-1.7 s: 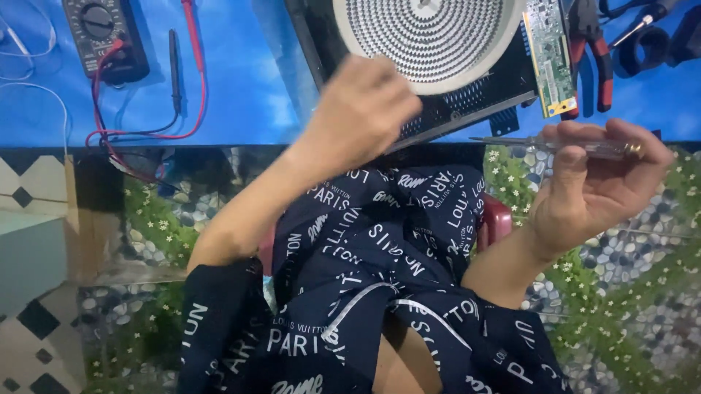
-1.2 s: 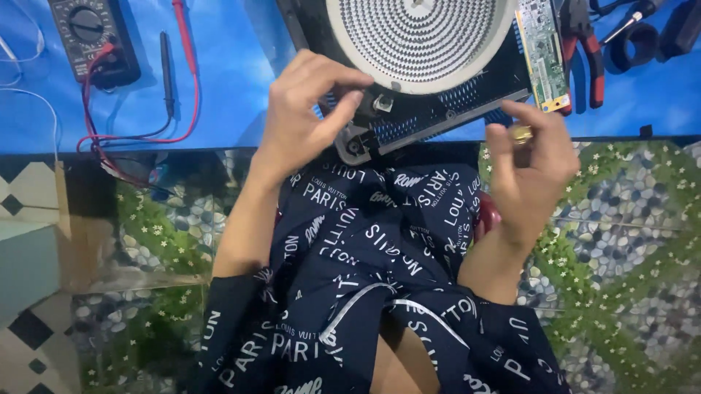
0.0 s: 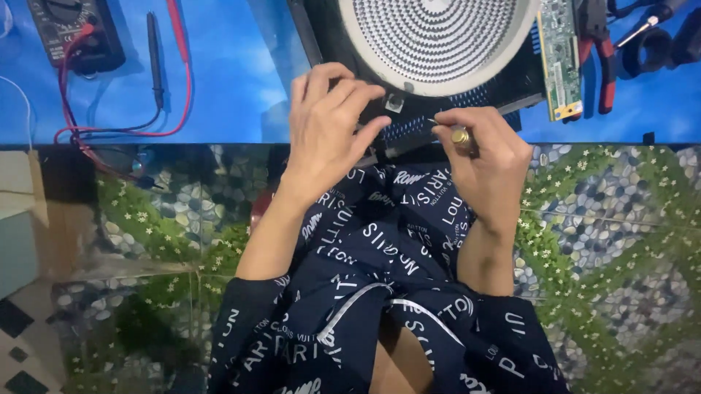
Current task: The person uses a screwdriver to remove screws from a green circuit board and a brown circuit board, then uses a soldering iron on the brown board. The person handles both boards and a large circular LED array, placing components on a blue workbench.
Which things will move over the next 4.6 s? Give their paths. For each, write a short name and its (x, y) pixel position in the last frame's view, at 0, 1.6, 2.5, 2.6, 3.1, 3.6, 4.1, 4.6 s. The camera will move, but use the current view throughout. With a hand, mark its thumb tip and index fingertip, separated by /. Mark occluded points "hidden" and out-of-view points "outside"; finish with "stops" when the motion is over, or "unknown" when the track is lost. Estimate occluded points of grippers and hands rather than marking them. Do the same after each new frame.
clear screwdriver with gold cap: (457, 134) (452, 135) (454, 135) (454, 134) (456, 134) (458, 131) (459, 125) (469, 145)
brown circuit board with green back: hidden outside outside outside outside outside outside (339, 85)
left hand: (386, 116)/(376, 89) outside unknown
right hand: (438, 124)/(442, 120) (425, 118)/(427, 112) (425, 115)/(430, 106) (425, 114)/(430, 106) (427, 115)/(431, 108) (429, 112)/(434, 106) (432, 103)/(434, 104) (439, 135)/(442, 131)

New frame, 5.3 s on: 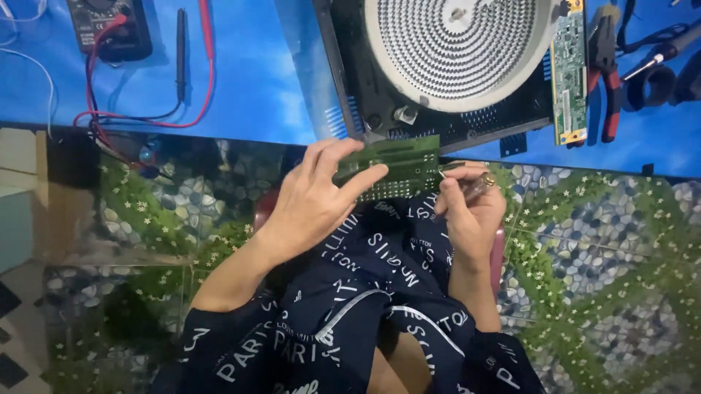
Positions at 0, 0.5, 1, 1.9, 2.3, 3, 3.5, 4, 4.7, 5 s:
clear screwdriver with gold cap: (473, 187) (468, 176) (538, 189) (449, 179) (459, 182) (468, 182) (472, 175) (482, 154) (475, 128) (498, 126)
brown circuit board with green back: (392, 169) (384, 140) (367, 108) (389, 162) (397, 163) (403, 157) (403, 163) (417, 153) (421, 146) (419, 148)
left hand: (357, 184)/(382, 165) (367, 170)/(365, 130) (323, 138)/(330, 141) (384, 196)/(377, 141) (395, 207)/(383, 141) (402, 205)/(378, 128) (399, 192)/(384, 123) (416, 172)/(389, 121) (412, 167)/(387, 121) (408, 169)/(376, 111)
right hand: (448, 179)/(447, 173) (446, 165)/(443, 164) (527, 176)/(518, 175) (423, 171)/(419, 175) (430, 175)/(430, 177) (442, 180)/(440, 180) (445, 172)/(445, 173) (461, 149)/(468, 150) (447, 110)/(450, 107) (467, 118)/(469, 117)

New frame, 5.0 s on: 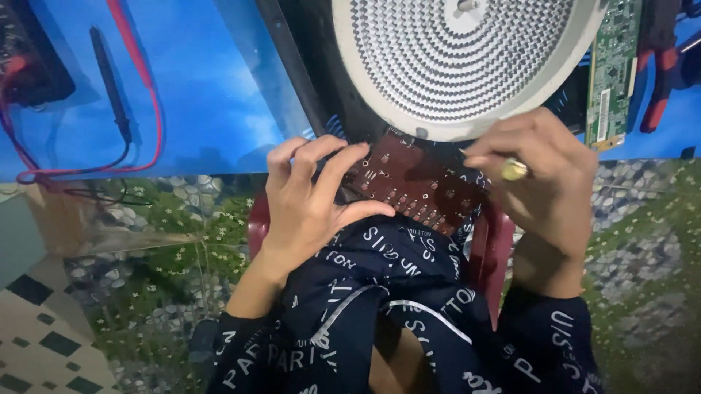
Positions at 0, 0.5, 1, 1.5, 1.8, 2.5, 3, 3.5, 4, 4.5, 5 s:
clear screwdriver with gold cap: (508, 169) (528, 226) (515, 238) (500, 215) (483, 223) (486, 217) (431, 150) (400, 159) (411, 146) (448, 191) (456, 206)
brown circuit board with green back: (414, 184) (416, 184) (422, 195) (390, 167) (391, 165) (391, 166) (382, 167) (371, 166) (380, 168) (388, 170) (414, 177)
left hand: (401, 214)/(359, 152) (396, 220)/(356, 160) (399, 227)/(362, 161) (370, 193)/(331, 139) (354, 193)/(326, 145) (344, 194)/(324, 146) (345, 198)/(323, 146) (345, 191)/(320, 145) (346, 192)/(321, 149) (384, 178)/(349, 149) (401, 128)/(392, 143)
right hand: (470, 158)/(473, 152) (499, 219)/(490, 211) (482, 227)/(476, 225) (476, 196)/(473, 197) (461, 207)/(458, 207) (461, 198)/(455, 198) (436, 137)/(417, 130) (433, 120)/(424, 134) (426, 122)/(408, 129) (446, 162)/(440, 157) (449, 173)/(448, 171)

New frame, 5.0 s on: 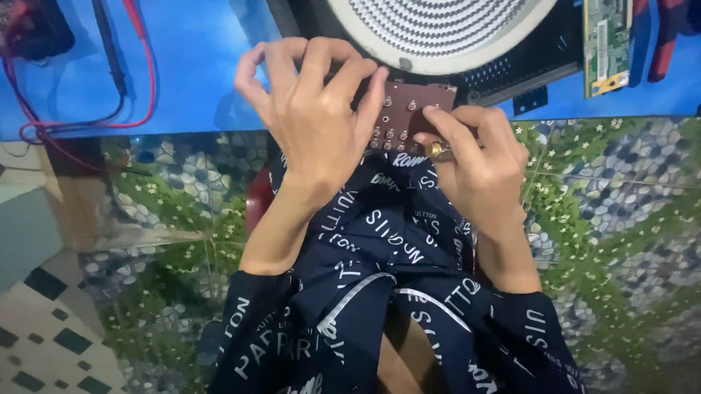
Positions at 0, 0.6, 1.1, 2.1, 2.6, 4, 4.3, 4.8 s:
clear screwdriver with gold cap: (442, 151) (439, 153) (440, 156) (442, 160) (463, 166) (495, 91) (474, 94) (464, 79)
left hand: (375, 53)/(367, 71) (370, 55)/(381, 76) (371, 67)/(374, 91) (378, 75)/(397, 70) (395, 72)/(395, 67) (386, 74)/(376, 65) (387, 74)/(380, 64) (386, 74)/(382, 65)
right hand: (435, 117)/(431, 110) (422, 130)/(431, 111) (420, 131)/(431, 112) (418, 135)/(432, 116) (433, 151)/(448, 121) (453, 104)/(500, 67) (430, 114)/(471, 63) (427, 99)/(468, 45)

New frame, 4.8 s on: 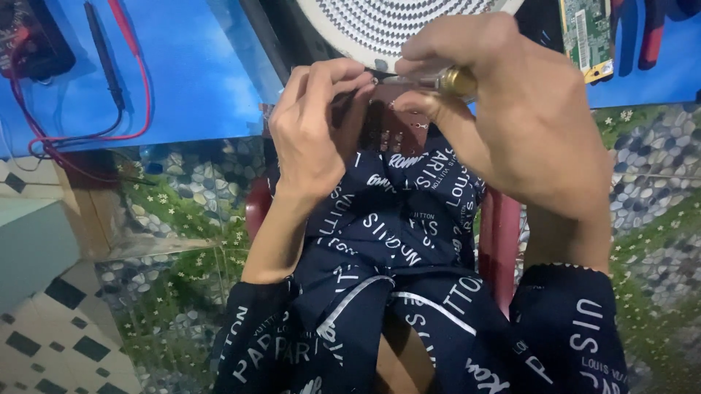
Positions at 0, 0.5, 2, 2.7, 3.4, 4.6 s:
clear screwdriver with gold cap: (427, 81) (426, 89) (405, 79) hidden hidden (419, 90)
brown circuit board with green back: (378, 118) (378, 120) (374, 115) (362, 106) (354, 109) (352, 116)
left hand: (363, 80)/(356, 71) (366, 79)/(359, 72) (383, 94)/(382, 71) (362, 85)/(379, 63) (379, 155)/(357, 77) (384, 152)/(357, 85)
right hand: (397, 102)/(426, 49) (394, 110)/(412, 65) (360, 114)/(401, 41) (370, 56)/(388, 50) (386, 92)/(377, 94) (385, 98)/(419, 68)

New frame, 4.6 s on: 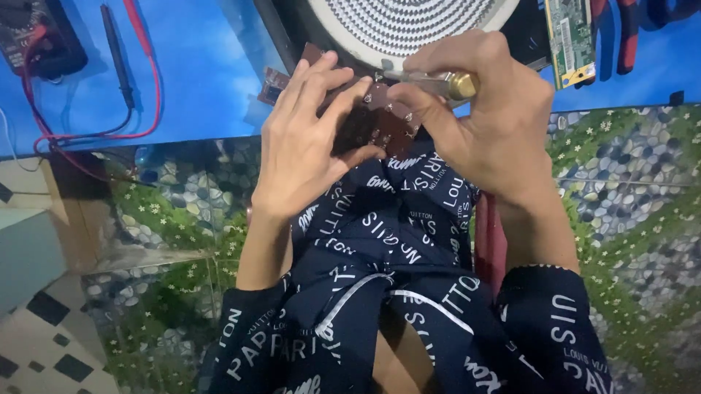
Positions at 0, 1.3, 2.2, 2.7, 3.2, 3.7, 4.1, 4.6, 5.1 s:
clear screwdriver with gold cap: (427, 80) (437, 76) (442, 30) (432, 28) (423, 26) (435, 30) (447, 60) (508, 101) (549, 159)
left hand: (388, 147)/(364, 82) (394, 150)/(371, 76) (393, 147)/(364, 82) (392, 153)/(361, 87) (390, 153)/(367, 78) (394, 152)/(372, 79) (395, 153)/(371, 75) (391, 154)/(366, 76) (380, 149)/(371, 108)
right hand: (396, 88)/(427, 60) (397, 80)/(419, 64) (401, 39)/(422, 21) unknown

